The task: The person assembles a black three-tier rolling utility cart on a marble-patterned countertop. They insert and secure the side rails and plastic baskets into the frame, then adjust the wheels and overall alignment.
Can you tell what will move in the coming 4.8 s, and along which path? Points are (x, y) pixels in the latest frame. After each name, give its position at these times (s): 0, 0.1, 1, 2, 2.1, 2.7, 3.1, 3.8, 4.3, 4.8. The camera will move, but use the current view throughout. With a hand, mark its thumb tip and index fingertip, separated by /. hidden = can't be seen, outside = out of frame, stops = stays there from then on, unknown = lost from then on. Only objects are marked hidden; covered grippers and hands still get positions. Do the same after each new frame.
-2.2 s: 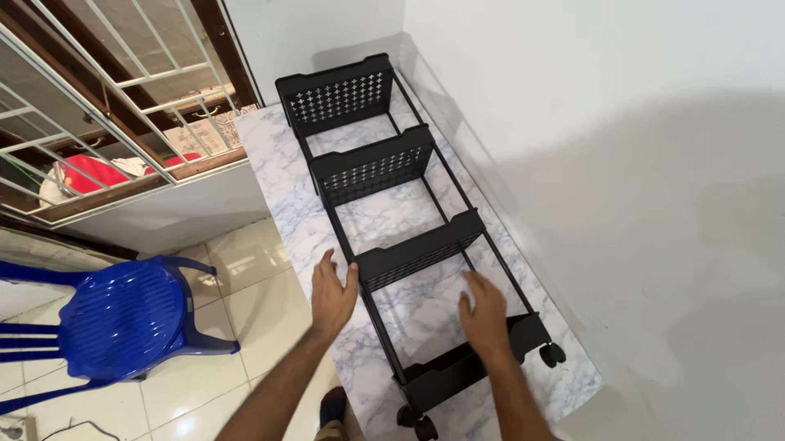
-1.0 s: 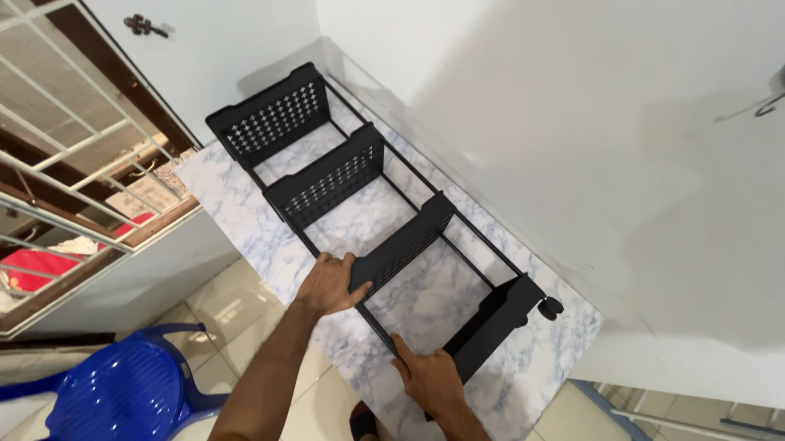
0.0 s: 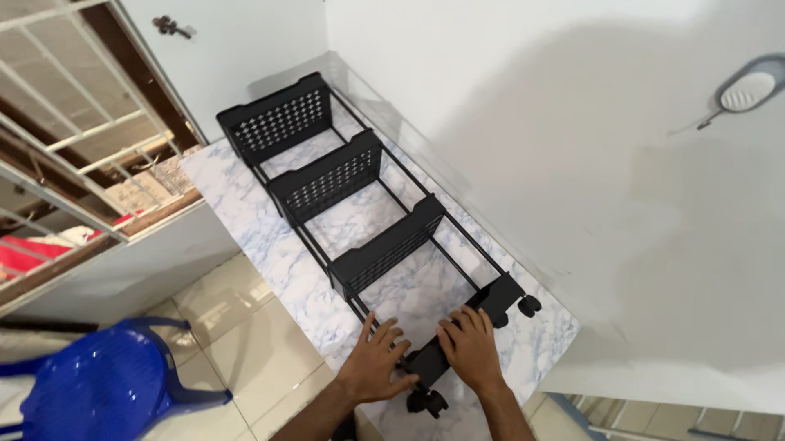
black rolling utility cart: (365, 223) (365, 224) (380, 240) (390, 238) (387, 236) (385, 231) stops
left hand: (417, 379)/(405, 344) (429, 394)/(412, 353) (447, 400)/(415, 365) (462, 360)/(436, 321) (452, 347)/(428, 310) (499, 303)/(475, 265) (533, 315)/(503, 275) (538, 319)/(516, 282) (498, 299)/(485, 269) (401, 322)/(382, 295)
right hand: (441, 331)/(443, 323) (441, 329)/(443, 323) (454, 339)/(451, 331) (467, 333)/(464, 319) (480, 321)/(478, 307) (528, 267)/(523, 253) (504, 262)/(492, 263) (491, 265)/(481, 268) (490, 261)/(485, 249) (442, 310)/(435, 299)

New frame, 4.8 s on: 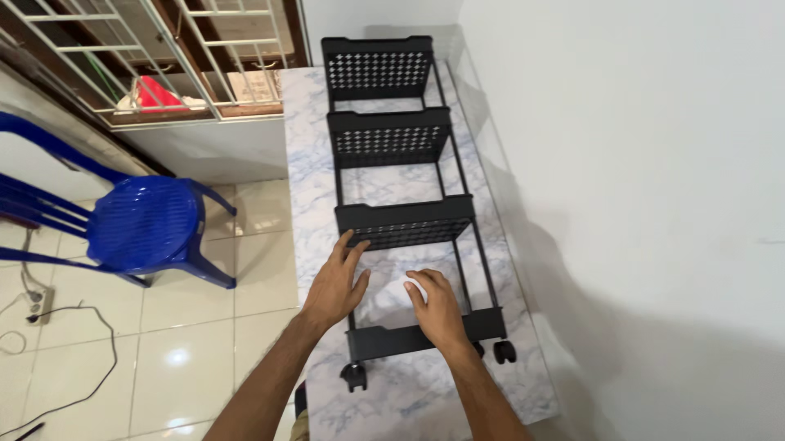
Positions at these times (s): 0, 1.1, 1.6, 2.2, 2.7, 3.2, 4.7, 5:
black rolling utility cart: (399, 198) (409, 203) (408, 202) (408, 202) (411, 203) (412, 209) (407, 202) (410, 199)
left hand: (366, 274)/(364, 243) (345, 287)/(355, 269) (344, 271)/(353, 247) (344, 224)/(357, 196) (341, 177)/(349, 147) (345, 163)/(352, 138) (346, 146)/(341, 133) (347, 143)/(352, 137)
right hand: (407, 286)/(409, 275) (373, 321)/(380, 295) (377, 319)/(388, 296) (364, 261)/(379, 244) (344, 228)/(355, 210) (348, 225)/(358, 198) (343, 182)/(351, 180) (336, 200)/(355, 188)

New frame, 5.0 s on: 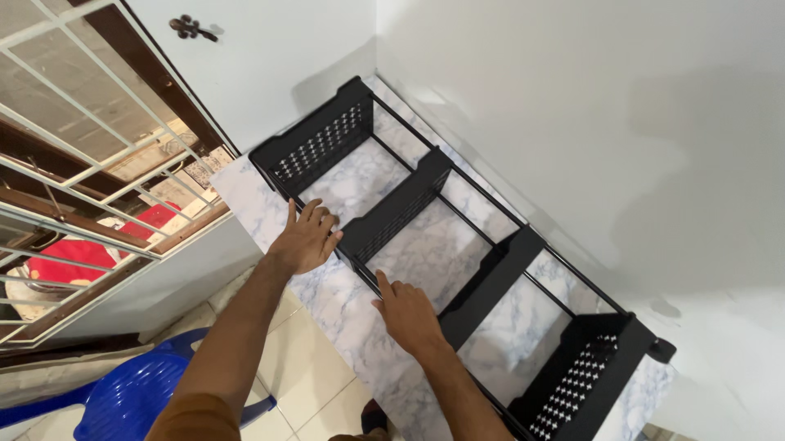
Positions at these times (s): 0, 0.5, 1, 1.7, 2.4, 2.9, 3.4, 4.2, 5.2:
black rolling utility cart: (442, 249) (440, 248) (442, 250) (445, 253) (446, 254) (445, 254) (460, 262) (446, 257) (411, 220)
left hand: (338, 233)/(333, 220) (389, 299)/(384, 266) (435, 334)/(418, 312) (435, 329)/(422, 319) (432, 338)/(422, 316) (423, 335)/(420, 315) (471, 386)/(492, 359) (497, 385)/(475, 375) (451, 325)/(426, 318)
right hand: (376, 306)/(383, 276) (433, 353)/(436, 317) (462, 369)/(468, 346) (463, 362)/(470, 366) (494, 390)/(508, 384) (489, 385)/(502, 394) (526, 423)/(541, 397) (523, 430)/(534, 395) (472, 384)/(477, 350)

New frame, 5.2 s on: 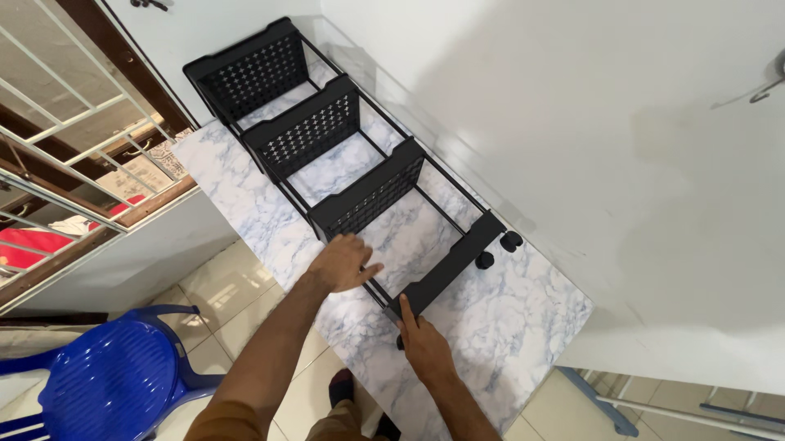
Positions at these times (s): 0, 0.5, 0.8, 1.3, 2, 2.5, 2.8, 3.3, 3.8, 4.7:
left hand: (378, 269)/(359, 266) (341, 226)/(345, 191) (338, 226)/(343, 190) (339, 224)/(343, 190) (336, 223)/(343, 190) (340, 227)/(345, 191) (349, 230)/(346, 195) (316, 233)/(316, 207) (274, 183)/(261, 150) (269, 182)/(263, 164)
right hand: (399, 327)/(405, 296) (392, 336)/(408, 286) (389, 342)/(417, 287) (409, 349)/(424, 326) (409, 337)/(421, 345) (403, 330)/(449, 293) (394, 306)/(429, 265) (349, 282)/(365, 243) (308, 255)/(316, 218) (309, 246)/(314, 231)

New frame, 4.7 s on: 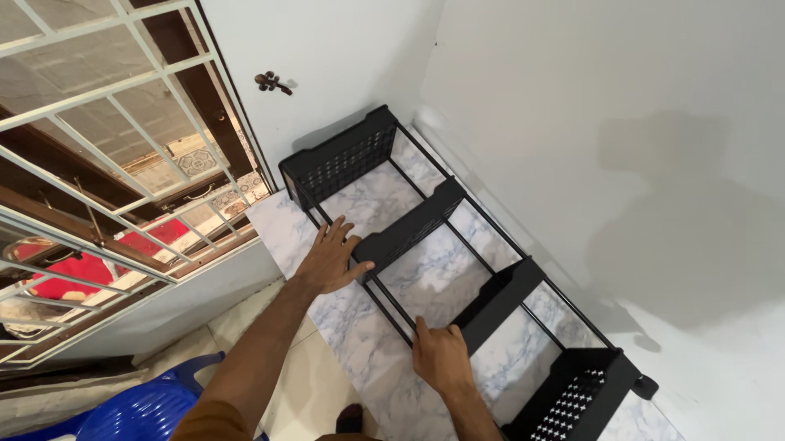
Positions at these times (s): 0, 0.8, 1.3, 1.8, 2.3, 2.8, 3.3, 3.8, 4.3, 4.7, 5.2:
black rolling utility cart: (449, 269) (452, 285) (453, 280) (452, 282) (455, 284) (455, 277) (457, 277) (459, 279) (460, 283) (462, 277) (458, 274)
left hand: (370, 265)/(356, 240) (370, 260)/(355, 266) (373, 258)/(362, 263) (375, 255)/(362, 267) (379, 257)/(358, 274) (379, 253)/(379, 243) (428, 347)/(438, 337) (431, 340)/(428, 342) (434, 356)/(428, 349) (448, 342)/(458, 324) (462, 342)/(450, 319)
right hand: (415, 337)/(418, 319) (386, 310)/(392, 295) (383, 295)/(385, 305) (387, 311)/(395, 304) (400, 322)/(408, 333) (401, 325)/(408, 309) (460, 375)/(480, 351) (470, 393)/(479, 393) (472, 394)/(482, 396) (476, 397)/(483, 371) (474, 385)/(481, 387)

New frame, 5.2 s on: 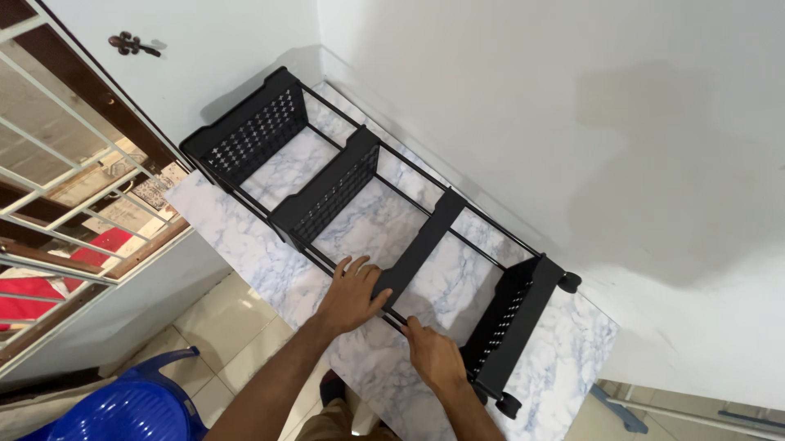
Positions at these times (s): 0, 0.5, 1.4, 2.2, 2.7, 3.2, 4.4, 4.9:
black rolling utility cart: (378, 225) (381, 229) (378, 227) (378, 235) (375, 227) (370, 217) (361, 230) (356, 226)
left hand: (388, 291)/(378, 271) (389, 293)/(375, 270) (390, 287)/(369, 265) (367, 282)/(335, 253) (375, 253)/(353, 258) (378, 223)/(354, 240) (368, 213)/(354, 208) (373, 211)/(359, 223)
right hand: (405, 330)/(414, 331) (407, 330)/(411, 335) (434, 347)/(437, 343) (443, 320)/(454, 317) (479, 273)/(483, 274) (478, 242)/(482, 248) (464, 242)/(470, 224) (382, 299)/(389, 275)

